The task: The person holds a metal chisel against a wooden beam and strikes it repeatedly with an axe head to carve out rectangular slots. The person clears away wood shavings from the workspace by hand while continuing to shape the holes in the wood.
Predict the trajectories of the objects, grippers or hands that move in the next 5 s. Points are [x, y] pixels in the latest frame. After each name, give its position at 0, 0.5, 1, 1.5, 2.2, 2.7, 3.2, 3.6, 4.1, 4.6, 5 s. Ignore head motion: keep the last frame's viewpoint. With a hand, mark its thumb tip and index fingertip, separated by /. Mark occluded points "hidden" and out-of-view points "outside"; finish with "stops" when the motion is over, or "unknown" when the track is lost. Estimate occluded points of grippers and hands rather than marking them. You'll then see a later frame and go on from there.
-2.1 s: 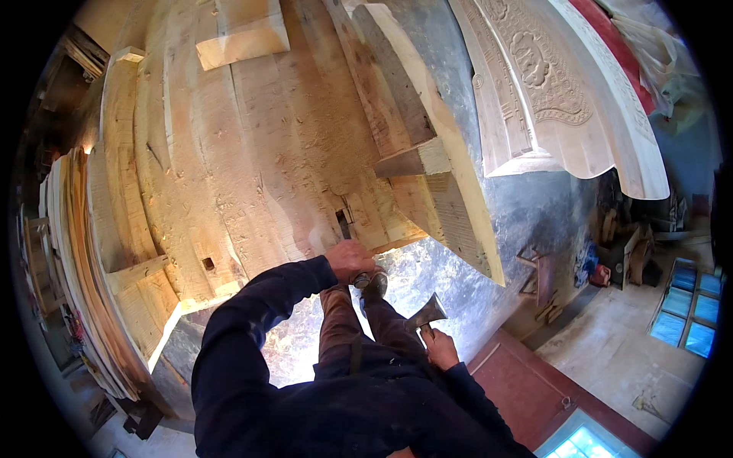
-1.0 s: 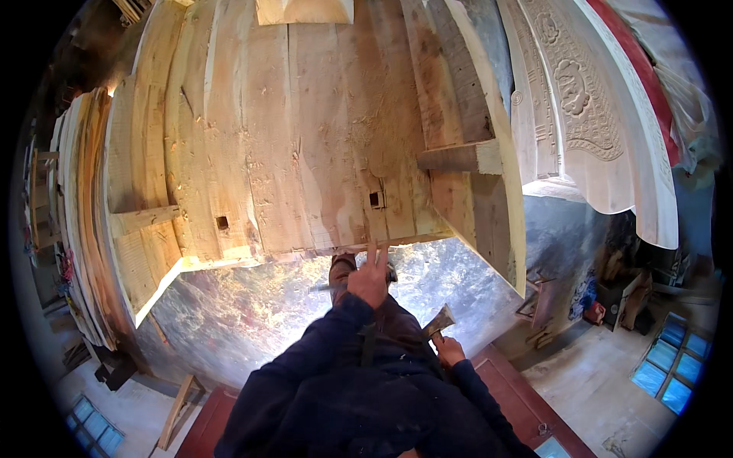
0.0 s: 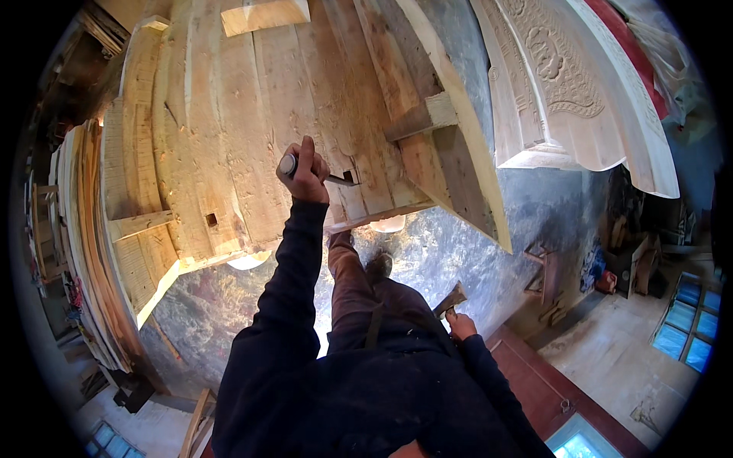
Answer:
metal chisel: [317, 174] [328, 166] [341, 131] [339, 149] [337, 154] [344, 153] [317, 168] [346, 130] [347, 136] [347, 147] [345, 143]
axe with wooden handle: [451, 309] [449, 313] [448, 313] [430, 283] [402, 85] [396, 43] [420, 223] [416, 260] [420, 195] [359, 115] [368, 101]
left hand: [307, 138]/[303, 163] [319, 128]/[317, 154] [353, 109]/[351, 125] [350, 116]/[345, 134] [353, 138]/[350, 147] [362, 144]/[360, 150] [298, 134]/[303, 153] [359, 114]/[355, 131] [364, 119]/[360, 135] [364, 128]/[364, 140] [360, 128]/[359, 135]
right hand: [449, 328]/[448, 318] [447, 325]/[446, 323] [446, 326]/[446, 322] [426, 295]/[435, 298] [371, 121]/[382, 115] [356, 83]/[375, 83] [413, 235]/[421, 244] [411, 272]/[419, 278] [415, 213]/[423, 214] [363, 127]/[383, 130] [363, 124]/[376, 119]

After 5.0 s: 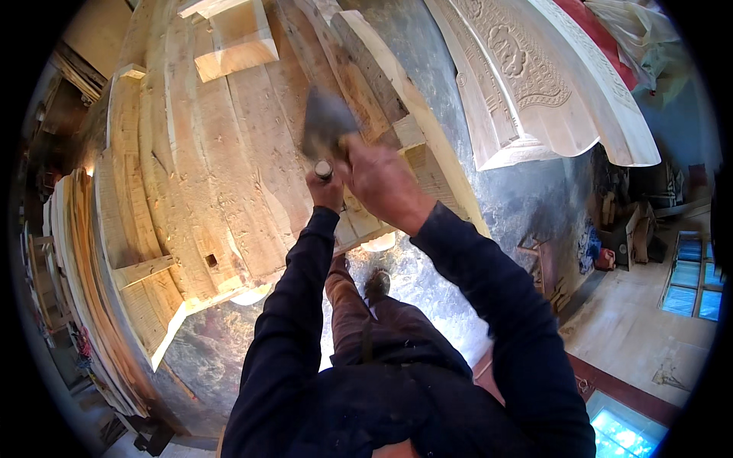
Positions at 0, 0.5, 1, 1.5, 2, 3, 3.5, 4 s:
metal chisel: [324, 175] [307, 186] [317, 169] [328, 156] [321, 166] [309, 192] [310, 189] [315, 189]
axe with wooden handle: [337, 140] [404, 244] [403, 249] [394, 236] [411, 94] [368, 186] [430, 294] [423, 297]
left hand: [335, 159]/[336, 166] [305, 152]/[308, 167] [321, 137]/[320, 154] [341, 141]/[341, 157] [333, 148]/[334, 164] [296, 163]/[299, 171] [301, 155]/[298, 171] [304, 152]/[304, 172]
right hand: [335, 161]/[347, 154] [400, 258]/[413, 260] [401, 264]/[411, 266] [391, 250]/[404, 253] [397, 108]/[396, 120] [366, 205]/[376, 198] [428, 304]/[434, 311] [420, 311]/[430, 316]

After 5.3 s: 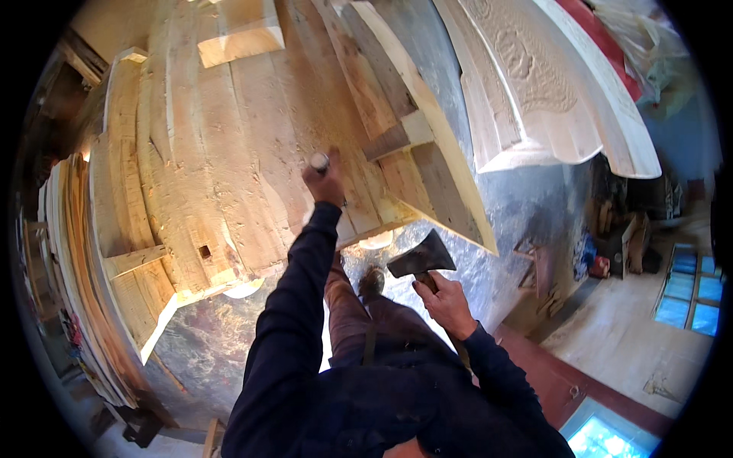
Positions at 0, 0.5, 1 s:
metal chisel: [322, 168] [353, 202] [372, 194]
axe with wooden handle: [424, 273] [389, 206] [406, 206]
left hand: [333, 149]/[333, 167] [370, 192]/[361, 201] [381, 188]/[370, 197]
right hand: [418, 285]/[425, 286] [384, 227]/[392, 221] [472, 205]/[481, 222]

